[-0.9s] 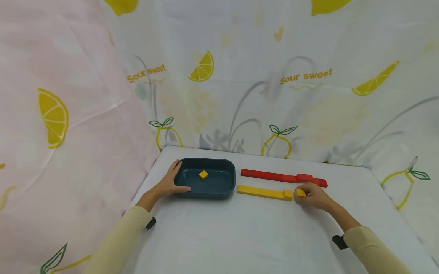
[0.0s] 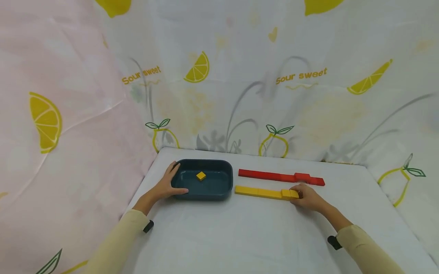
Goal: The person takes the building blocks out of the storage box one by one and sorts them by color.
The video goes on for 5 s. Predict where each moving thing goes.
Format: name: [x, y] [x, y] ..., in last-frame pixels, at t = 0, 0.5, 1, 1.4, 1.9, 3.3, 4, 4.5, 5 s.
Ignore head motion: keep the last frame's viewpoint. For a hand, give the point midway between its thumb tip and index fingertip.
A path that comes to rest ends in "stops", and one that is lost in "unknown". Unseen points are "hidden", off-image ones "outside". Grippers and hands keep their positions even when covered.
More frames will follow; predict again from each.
right hand: [286, 199] [286, 198] [286, 198] [292, 194] [279, 182] [193, 174] [191, 176] [191, 182] [194, 182]

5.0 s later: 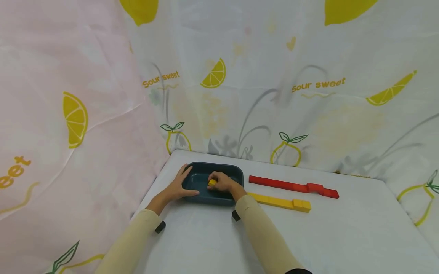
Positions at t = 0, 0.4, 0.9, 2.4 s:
yellow building block: [213, 183] [213, 181] [212, 179] [312, 190]
right hand: [204, 185] [204, 184] [204, 183] [305, 191]

